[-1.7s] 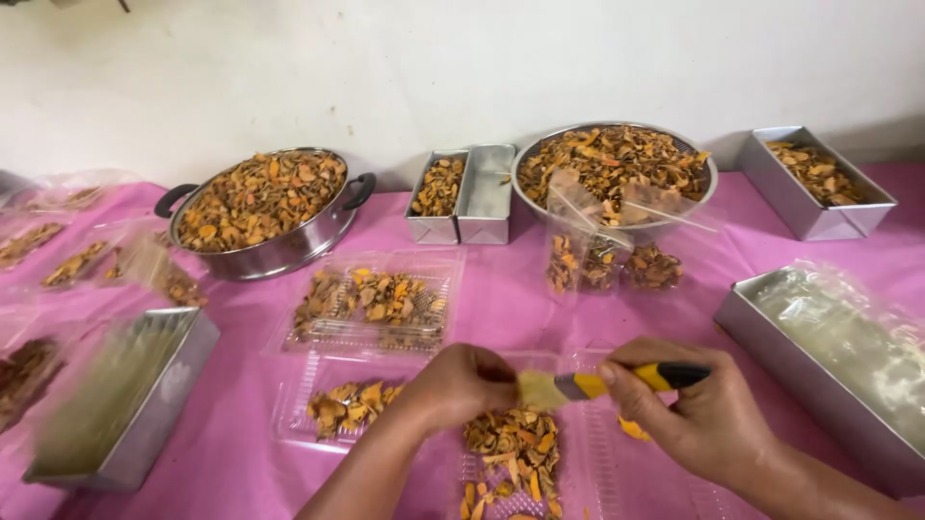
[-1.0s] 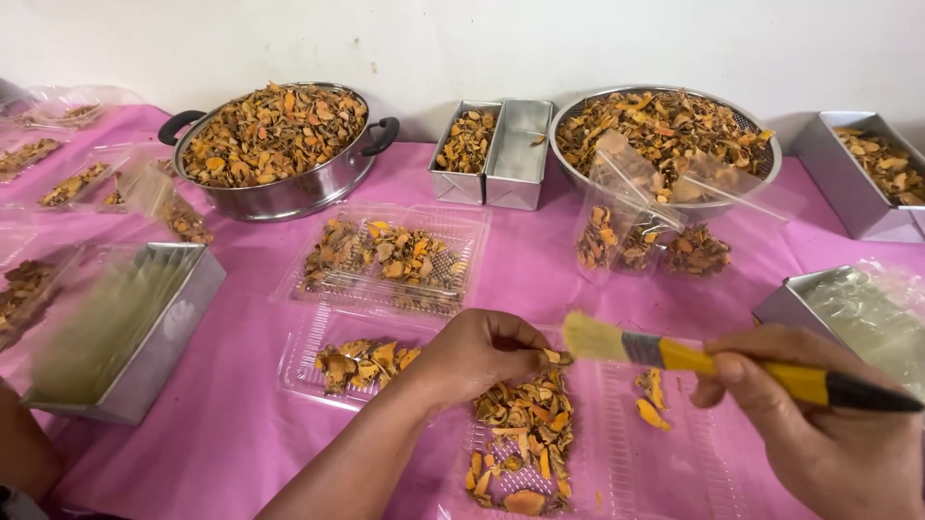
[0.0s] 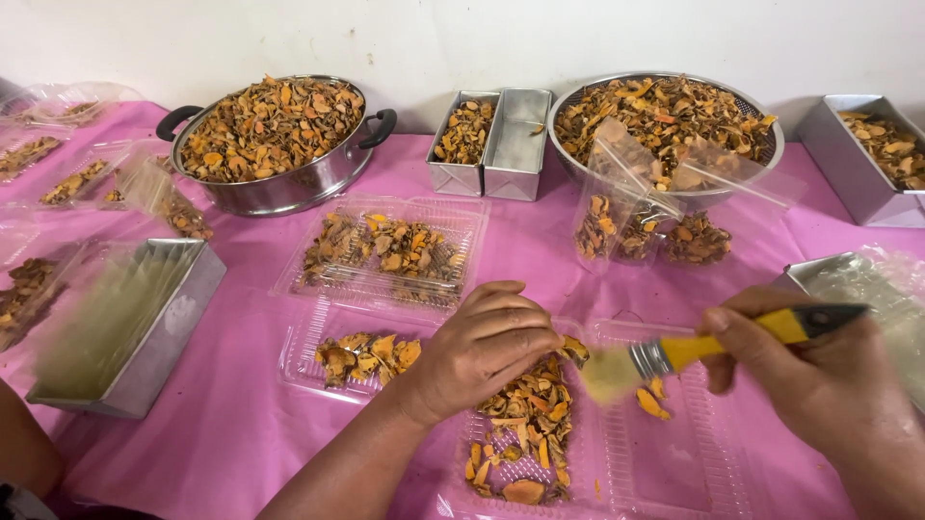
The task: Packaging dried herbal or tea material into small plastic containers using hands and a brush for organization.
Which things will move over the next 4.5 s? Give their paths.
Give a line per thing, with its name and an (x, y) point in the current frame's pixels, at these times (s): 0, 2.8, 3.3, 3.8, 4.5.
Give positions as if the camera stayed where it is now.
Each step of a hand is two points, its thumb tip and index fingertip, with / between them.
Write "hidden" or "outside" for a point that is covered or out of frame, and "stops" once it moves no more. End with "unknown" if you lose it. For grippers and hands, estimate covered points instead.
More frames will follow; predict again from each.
yellow-handled paintbrush: (708, 347) hidden hidden (776, 328) (633, 351)
dark curled herb slice: (572, 350) (680, 413) stops
brown oval herb slice: hidden hidden hidden (523, 347) (539, 330)
left hand: (557, 355)/(561, 338) (502, 346)/(504, 352) (516, 361)/(519, 350) (525, 349)/(531, 342) (533, 327)/(538, 315)

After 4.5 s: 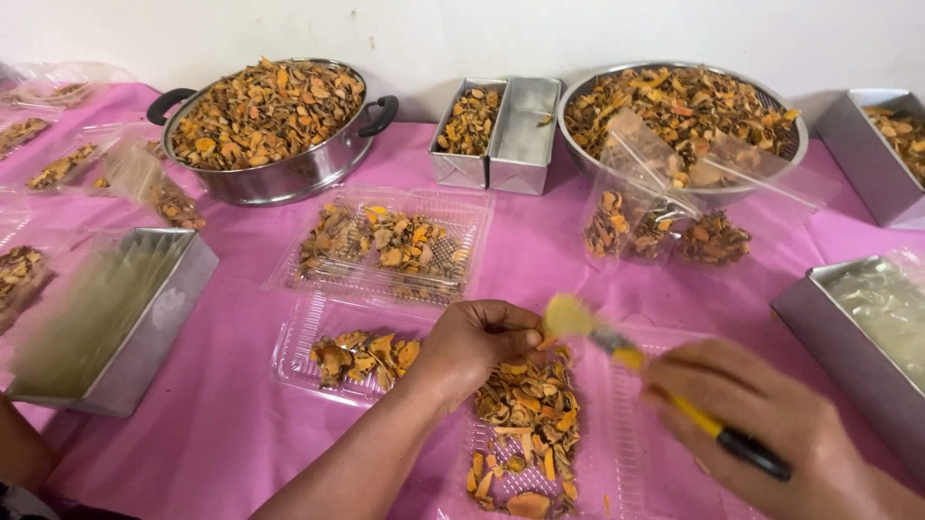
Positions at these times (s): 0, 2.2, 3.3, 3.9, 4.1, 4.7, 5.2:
yellow-handled paintbrush: (658, 378) hidden (744, 424) (699, 390) (655, 411) (732, 387) (715, 384)
brown oval herb slice: (546, 341) (665, 444) stops
ragged orange herb slice: hidden hidden (521, 370) (554, 334) (556, 330) stops
left hand: (541, 340)/(547, 326) (501, 410)/(501, 426) (511, 396)/(539, 367) (541, 341)/(549, 300) (547, 341)/(552, 295) (536, 328)/(531, 267) (535, 327)/(528, 255)

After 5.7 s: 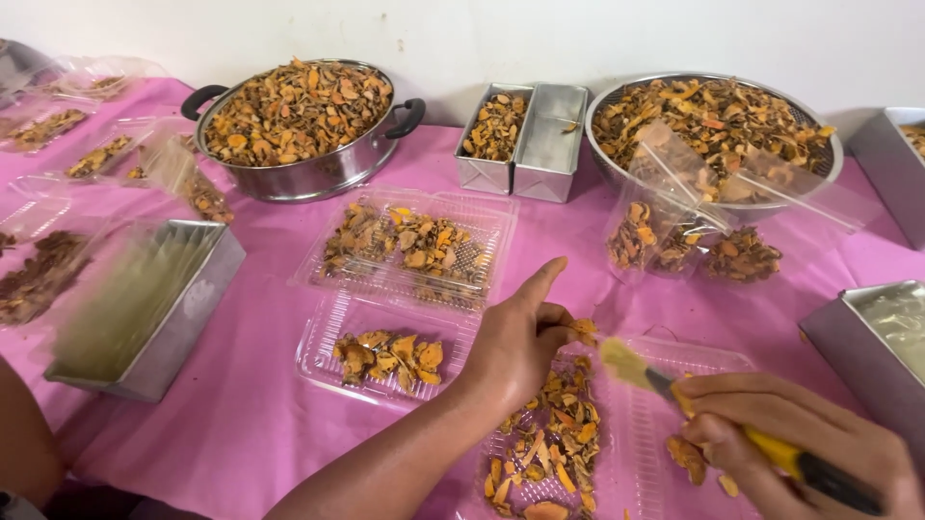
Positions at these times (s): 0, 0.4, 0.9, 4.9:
yellow-handled paintbrush: (723, 419) (762, 382) (802, 367) hidden
ragged orange herb slice: (582, 331) (590, 333) (609, 345) hidden
left hand: (567, 329)/(557, 255) (571, 330)/(572, 263) (588, 337)/(586, 265) (558, 398)/(552, 402)
right hand: (708, 423)/(681, 419) (815, 407)/(774, 396) (842, 355)/(800, 341) unknown

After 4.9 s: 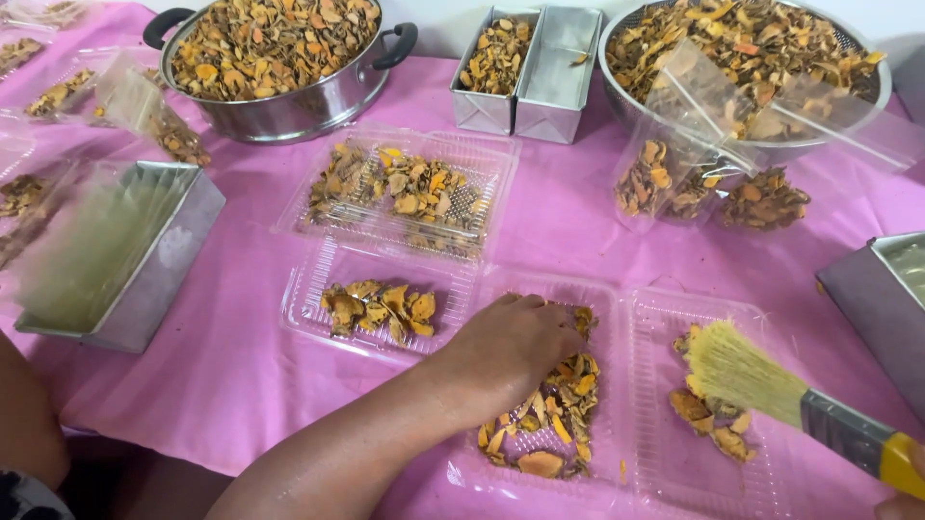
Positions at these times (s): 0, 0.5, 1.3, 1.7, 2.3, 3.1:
yellow-handled paintbrush: hidden hidden (687, 357) (727, 339) (697, 403) outside
round orange herb slice: (539, 464) (550, 418) (567, 348) (574, 298) (577, 298) hidden
left hand: (568, 359)/(561, 362) (536, 466)/(534, 476) (557, 352)/(592, 343) (574, 301)/(571, 265) (580, 298)/(569, 242) (592, 304)/(620, 273)

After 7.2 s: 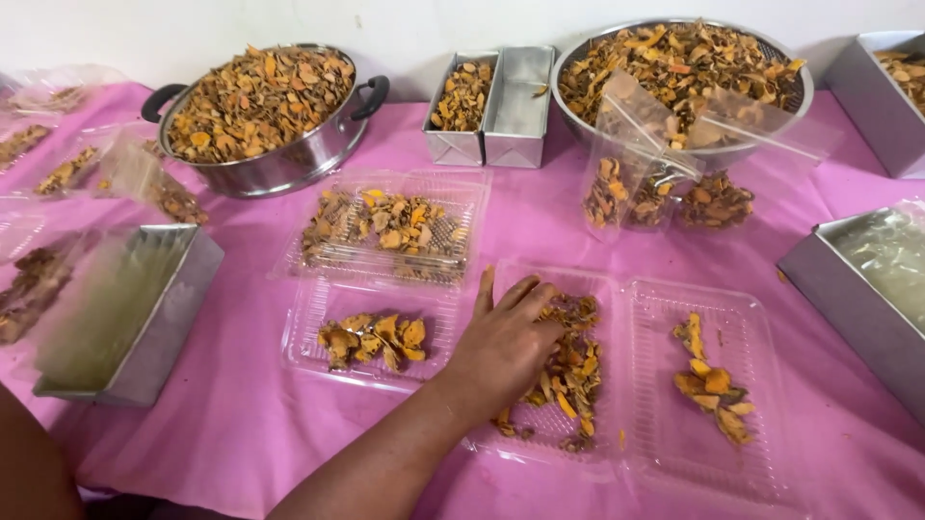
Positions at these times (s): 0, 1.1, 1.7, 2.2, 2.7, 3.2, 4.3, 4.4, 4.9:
yellow-handled paintbrush: hidden outside (696, 322) (742, 341) (714, 307) (728, 321) (745, 296) (819, 276) (855, 274)
small yellow herb slice: hidden hidden hidden hidden hidden hidden (553, 313) (572, 324) (670, 380)
left hand: (548, 347)/(556, 340) (478, 360)/(513, 341) (494, 338)/(514, 336) (549, 342)/(549, 338) (511, 340)/(540, 322) (515, 334)/(551, 332) (532, 306)/(542, 250) (562, 311)/(577, 282) (593, 339)/(608, 325)

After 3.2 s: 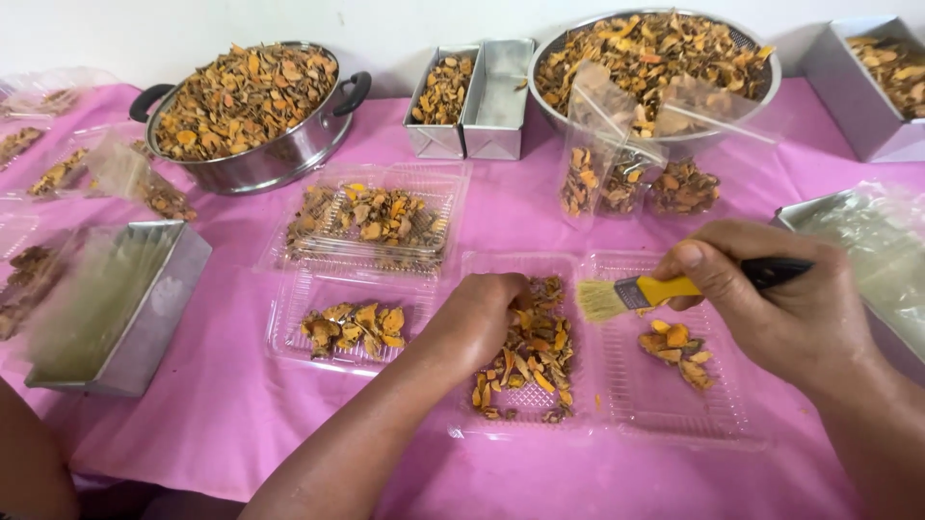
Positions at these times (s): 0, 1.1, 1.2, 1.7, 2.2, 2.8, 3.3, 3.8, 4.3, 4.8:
yellow-handled paintbrush: (682, 286) (699, 263) (759, 239) (790, 236) (767, 251) (652, 302) (648, 302) (676, 276) (640, 301) (663, 289)
small yellow herb slice: hidden (524, 284) (542, 294) (633, 344) stops
left hand: (495, 311)/(530, 309) (508, 282)/(516, 228) (537, 286)/(550, 258) (567, 313)/(582, 300) (506, 343)/(515, 346) (522, 312)/(524, 294) (511, 309)/(517, 288) (505, 325)/(512, 289) (513, 308)/(515, 284) (511, 305)/(512, 282)
right hand: (683, 250)/(663, 264) (704, 225)/(679, 248) (770, 190)/(758, 223) (795, 186)/(770, 209) (766, 206)/(739, 222) (653, 274)/(634, 281) (655, 273)/(638, 289) (678, 244)/(663, 255) (645, 276)/(628, 285) (669, 264)/(652, 274)

